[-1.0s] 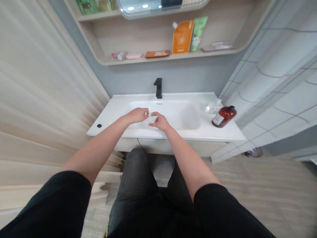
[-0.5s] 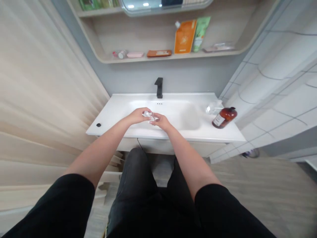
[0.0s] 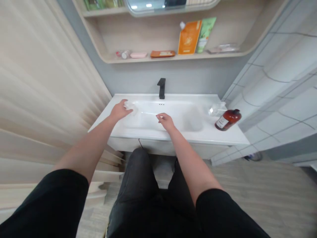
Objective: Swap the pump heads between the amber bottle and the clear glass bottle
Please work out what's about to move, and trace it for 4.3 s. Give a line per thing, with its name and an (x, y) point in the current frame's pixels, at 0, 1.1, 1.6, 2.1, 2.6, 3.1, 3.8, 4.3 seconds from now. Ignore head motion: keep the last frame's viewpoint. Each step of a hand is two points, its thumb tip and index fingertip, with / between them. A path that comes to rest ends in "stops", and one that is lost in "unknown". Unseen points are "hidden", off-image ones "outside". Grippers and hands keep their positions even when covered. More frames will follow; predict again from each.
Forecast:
clear square pump bottle: (131, 108) (108, 112) stops
clear square glass bottle: (215, 110) (215, 110) (215, 110) (187, 115) (158, 121) (158, 121) (159, 124) (159, 124)
white pump head with tube: (223, 105) (223, 105) (201, 109) (179, 114) (158, 118) stops
left hand: (132, 111)/(127, 102) (145, 125)/(144, 121) (145, 125)/(143, 124) (145, 125)/(143, 123) (162, 127)/(160, 113) (158, 127)/(157, 116) (160, 122)/(158, 118) (161, 125)/(157, 118)
right hand: (155, 116)/(156, 117) (170, 110)/(170, 109) (218, 95)/(223, 99) unknown

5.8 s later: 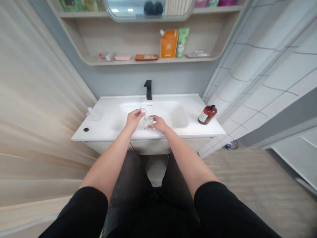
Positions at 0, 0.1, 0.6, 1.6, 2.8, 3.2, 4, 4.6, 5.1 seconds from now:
clear square glass bottle: (149, 123) (149, 122) (149, 122) (149, 120) (146, 118) (145, 118) (145, 116) stops
white pump head with tube: (143, 111) (139, 110) (125, 115) (101, 123) stops
amber bottle with white label: (208, 114) (208, 114) (208, 114) (208, 114) hidden (159, 118) (158, 119) stops
left hand: (146, 113)/(144, 111) (141, 111)/(139, 110) (103, 120)/(95, 120) (150, 126)/(148, 117) (150, 123)/(143, 115) (149, 123)/(143, 114) (148, 121)/(144, 110) (146, 121)/(146, 109) (146, 120)/(147, 108)

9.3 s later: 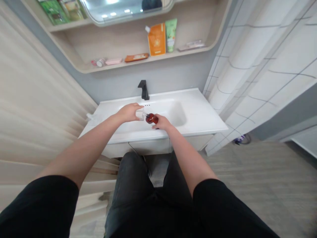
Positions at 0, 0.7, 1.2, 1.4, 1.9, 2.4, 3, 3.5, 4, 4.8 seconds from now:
clear square glass bottle: (141, 114) (141, 114) (142, 114) (142, 113) (143, 112) (144, 110) (145, 109) (146, 109) (149, 107) (150, 107)
left hand: (141, 120)/(144, 107) (140, 119)/(145, 107) (142, 118)/(146, 108) (141, 118)/(146, 108) (141, 115)/(147, 107) (141, 113)/(149, 106) (143, 114)/(150, 106) (144, 111)/(152, 106) (148, 109)/(154, 107) (151, 107)/(155, 109)

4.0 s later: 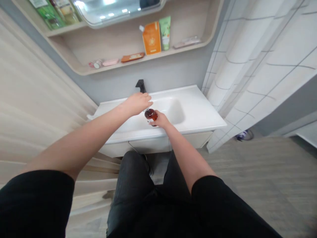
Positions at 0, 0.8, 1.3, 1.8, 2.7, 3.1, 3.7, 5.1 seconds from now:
clear square glass bottle: (147, 106) (147, 106) (148, 107) (142, 113) (134, 121) (135, 121) (139, 124) (145, 122)
white pump head with tube: hidden hidden hidden hidden (97, 130) (97, 130) (97, 130) (131, 113)
amber bottle with white label: (151, 116) (151, 116) (152, 116) (153, 115) (201, 108) stops
right hand: (149, 124)/(151, 114) (149, 123)/(152, 113) (149, 124)/(152, 114) (149, 122)/(153, 112) (191, 111)/(201, 104) (198, 110)/(208, 101) (138, 129)/(140, 117) (142, 128)/(143, 118)

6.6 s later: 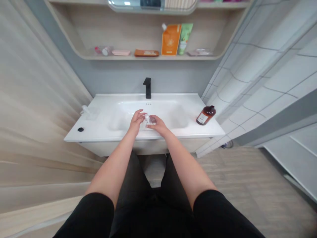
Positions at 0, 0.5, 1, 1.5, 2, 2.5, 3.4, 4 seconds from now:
clear square glass bottle: (151, 122) (150, 122) (151, 122) (150, 122) (150, 122) (110, 119) (96, 122) (96, 122)
white pump head with tube: (147, 116) (147, 117) (147, 117) (147, 116) (148, 115) (102, 113) (90, 116) (90, 116)
small black cap: (81, 130) (81, 130) (81, 130) (81, 130) (81, 130) (81, 129) (81, 128) (129, 123)
left hand: (145, 118)/(143, 111) (147, 119)/(143, 111) (149, 119)/(144, 110) (149, 119)/(144, 112) (148, 118)/(146, 114) (106, 115)/(102, 113) (86, 132)/(82, 126) (131, 124)/(131, 122)

